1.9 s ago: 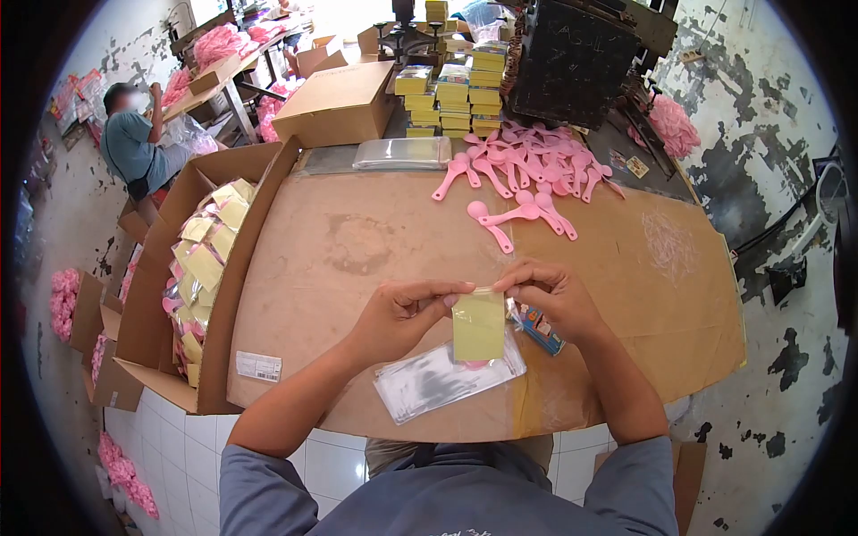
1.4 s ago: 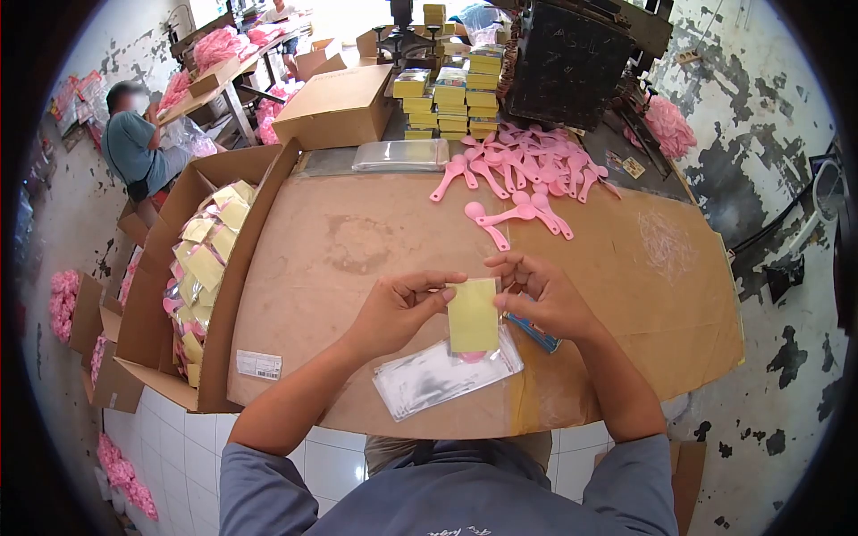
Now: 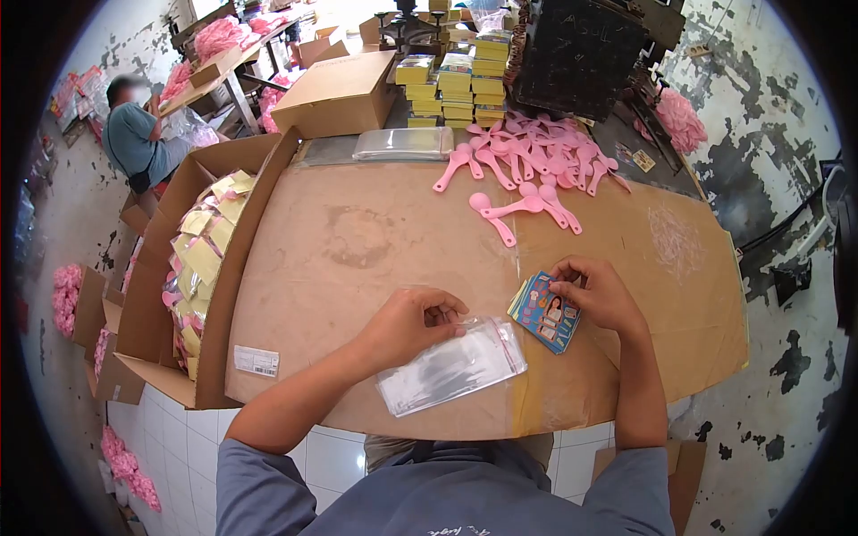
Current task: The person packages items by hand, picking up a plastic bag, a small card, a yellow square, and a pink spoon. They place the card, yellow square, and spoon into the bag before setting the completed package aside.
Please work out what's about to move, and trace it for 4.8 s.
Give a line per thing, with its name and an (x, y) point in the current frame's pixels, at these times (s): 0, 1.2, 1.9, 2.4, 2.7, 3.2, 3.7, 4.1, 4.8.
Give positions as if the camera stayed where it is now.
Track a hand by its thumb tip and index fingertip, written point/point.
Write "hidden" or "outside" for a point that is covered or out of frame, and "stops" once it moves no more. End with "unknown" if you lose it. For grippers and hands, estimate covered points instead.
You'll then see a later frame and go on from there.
clear plastic bag: (448, 356) (458, 347) (459, 344) (466, 330) (479, 316) (458, 321) (456, 313) (457, 314) (460, 335)
blue picture card with yellow back: (547, 312) (512, 321) (511, 318) (497, 319) (473, 314) (453, 323) (447, 319) (449, 319) (452, 339)
pink plastic spoon: (544, 205) (544, 205) (544, 205) (544, 205) (544, 205) (545, 211) (549, 222) (556, 221) (489, 314)
pink plastic spoon: (559, 208) (559, 208) (559, 208) (559, 208) (559, 208) (554, 206) (562, 223) (567, 236) (567, 236)
left hand: (462, 332)/(461, 316) (472, 333)/(476, 297) (472, 332)/(477, 287) (468, 323)/(473, 278) (472, 326)/(478, 282) (461, 305)/(469, 286) (459, 300)/(466, 280) (461, 301)/(467, 281) (471, 321)/(479, 307)
right hand: (553, 288)/(554, 280) (513, 310)/(514, 298) (514, 315)/(513, 302) (516, 321)/(516, 310) (508, 305)/(507, 301) (558, 222)/(562, 209) (549, 246)/(555, 231) (565, 236)/(567, 225) (516, 308)/(493, 272)

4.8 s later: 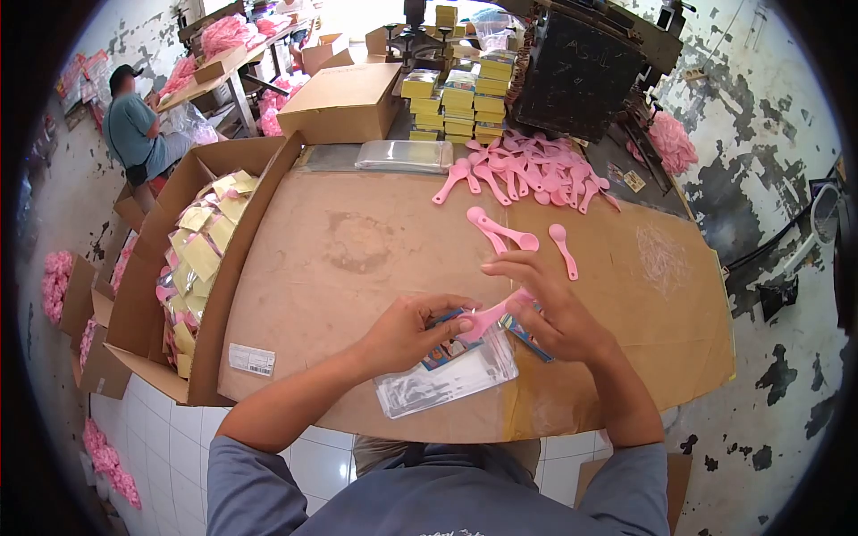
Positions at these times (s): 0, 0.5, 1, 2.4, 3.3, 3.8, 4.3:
clear plastic bag: (459, 338) (468, 356) (472, 334) (470, 332) (477, 330) (479, 331) (477, 318)
blue picture card with yellow back: (449, 343) (460, 343) (475, 343) (470, 336) (477, 330) (479, 333) (477, 317)
pink plastic spoon: (491, 315) (467, 364) (457, 333) hidden hidden hidden hidden
left hand: (468, 326)/(475, 313) (467, 341)/(486, 326) (467, 332)/(481, 294) (454, 297)/(466, 273) (456, 305)/(465, 294) (449, 303)/(463, 293) (450, 295)/(460, 279)
right hand: (512, 314)/(491, 279) (493, 341)/(475, 333) (500, 307)/(490, 287) (611, 262)/(613, 239) (504, 303)/(494, 296) (511, 304)/(499, 300) (496, 329)/(488, 303)

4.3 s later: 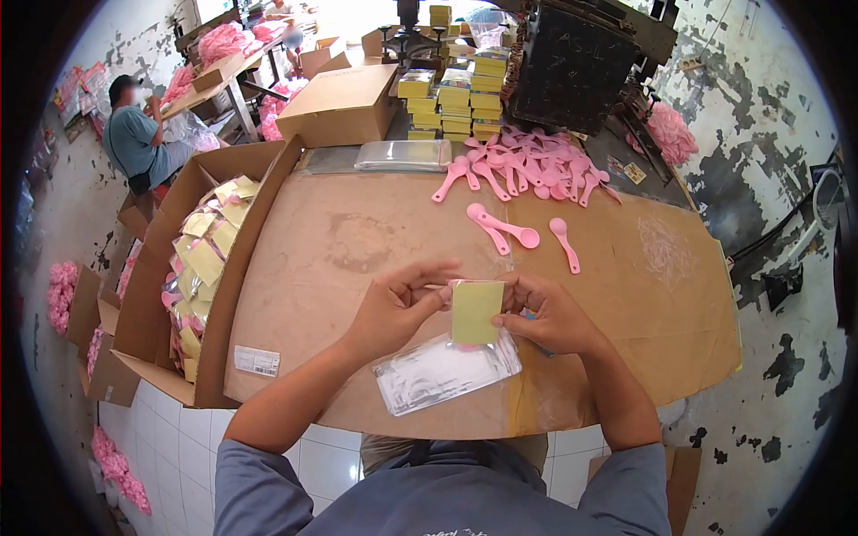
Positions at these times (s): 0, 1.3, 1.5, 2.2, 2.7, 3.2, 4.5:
clear plastic bag: (446, 373) (450, 360) (448, 351) (455, 341) (460, 338) (458, 325) (457, 355)
blue picture card with yellow back: hidden (529, 340) (507, 359) (515, 306) (459, 336) (451, 328) (447, 362)
pink plastic spoon: (564, 244) (564, 244) (564, 244) (564, 244) (564, 244) (553, 245) (489, 324)
left hand: (450, 291)/(459, 275) (465, 331)/(463, 319) (458, 319)/(455, 313) (468, 318)/(464, 272) (465, 318)/(466, 280) (461, 308)/(463, 274) (470, 324)/(479, 317)
right hand: (497, 323)/(488, 298) (538, 340)/(532, 331) (512, 358)/(505, 351) (523, 304)/(522, 285) (497, 322)/(493, 307) (573, 259)/(567, 249) (522, 308)/(509, 294)

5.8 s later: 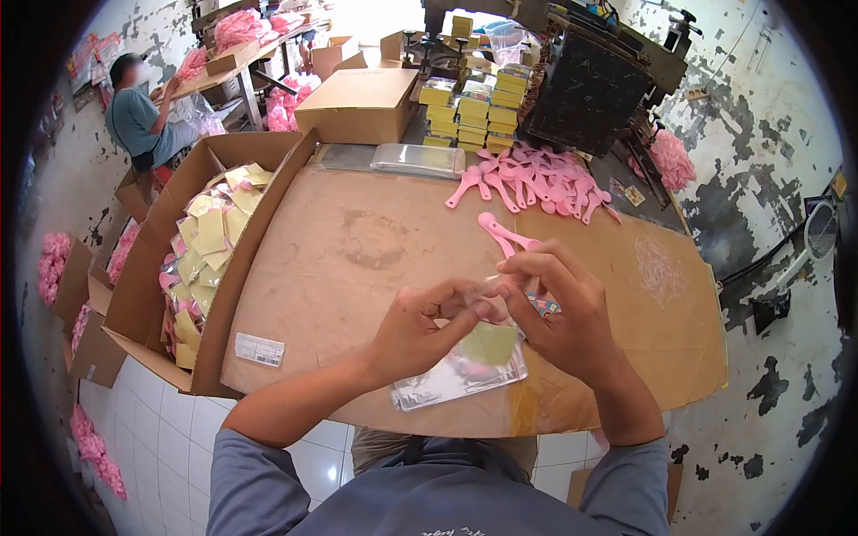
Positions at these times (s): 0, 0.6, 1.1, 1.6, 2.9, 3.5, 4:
clear plastic bag: (487, 331) (473, 340) (473, 315) (480, 327) (484, 318) hidden hidden
blue picture card with yellow back: (487, 344) (470, 350) (469, 326) (480, 327) (484, 317) hidden hidden
blue picture card with yellow back: (543, 308) (543, 308) (543, 308) (543, 308) (543, 308) (549, 332) (543, 327)
left hand: (484, 313)/(494, 289) (478, 316)/(484, 283) (463, 282)/(469, 268) (469, 291)/(477, 284) (469, 290)/(477, 275) (280, 307)/(279, 277) outside
right hand: (506, 292)/(508, 276) (531, 263)/(535, 253) (657, 269)/(667, 244) (498, 309)/(490, 290) (505, 325)/(497, 295) (559, 316)/(555, 300) (577, 299)/(576, 289)

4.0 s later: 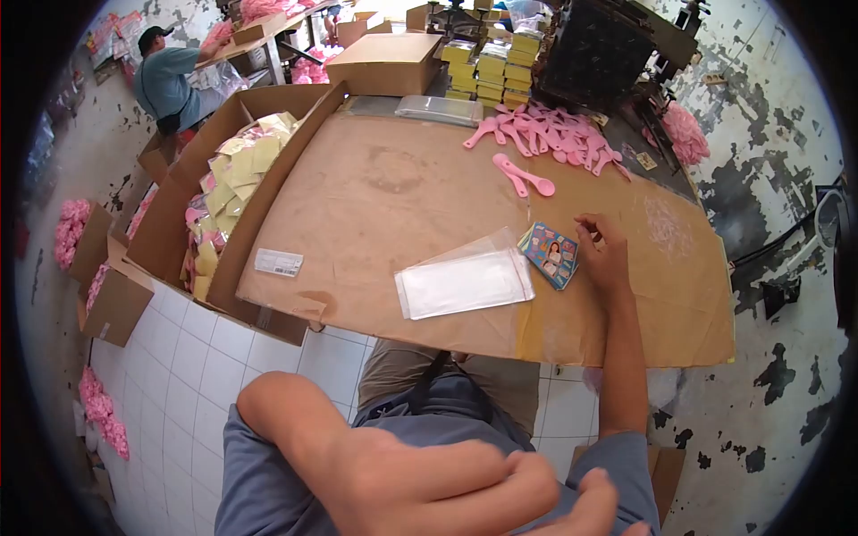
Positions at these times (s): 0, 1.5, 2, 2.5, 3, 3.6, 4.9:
clear plastic bag: (464, 275) (471, 245) (466, 193) (477, 221) (484, 232) (477, 235) (475, 224)
blue picture card with yellow back: (551, 255) (510, 272) (505, 279) (531, 222) (513, 247) (525, 217) (468, 244)
left hand: (578, 523)/(609, 524) (473, 247)/(474, 234) (456, 196)/(463, 182) (486, 222)/(481, 193) (491, 245)/(495, 208) (483, 229)/(481, 201) (481, 222)/(483, 197)
right hand: (583, 229)/(582, 219) (524, 260)/(519, 250) (517, 265)/(512, 257) (540, 214)/(541, 202) (519, 232)/(518, 211) (550, 209)/(555, 202) (531, 177)/(528, 164)

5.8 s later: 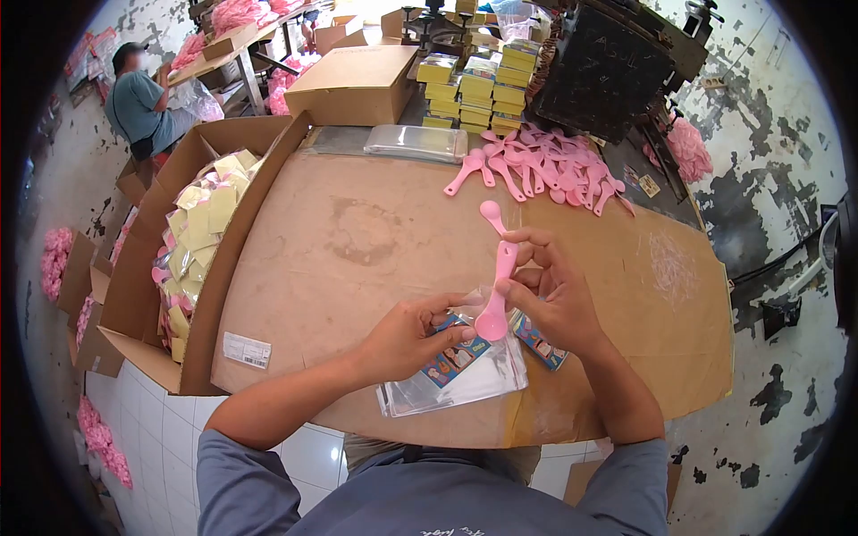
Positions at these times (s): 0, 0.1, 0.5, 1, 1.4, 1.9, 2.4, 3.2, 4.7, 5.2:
clear plastic bag: (456, 346) (455, 347) (461, 334) (474, 343) (473, 340) (454, 359) (464, 349) (464, 351) (479, 346) (482, 323)
blue picture card with yellow back: (453, 350) (452, 351) (449, 350) (449, 358) (450, 366) (452, 376) (463, 365) (462, 361) (479, 351) (482, 329)
pink plastic spoon: (497, 297) (497, 293) (454, 346) (462, 349) (473, 341) (457, 346) (457, 335) (458, 329) (469, 313) (470, 287)
left hand: (473, 332)/(480, 303) (472, 333)/(479, 304) (468, 319)/(479, 298) (468, 340)/(477, 272) (475, 360)/(487, 292) (458, 331)/(469, 285) (458, 324)/(467, 280) (456, 307)/(462, 282) (462, 317)/(473, 300) (463, 322)/(472, 294)
right hand: (505, 283)/(509, 236) (505, 280)/(511, 235) (501, 298)/(492, 272) (518, 313)/(507, 305) (511, 301)/(505, 285) (479, 309)/(476, 283) (602, 263)/(604, 262) (489, 344)/(479, 311) (511, 318)/(503, 301) (510, 331)/(503, 311)

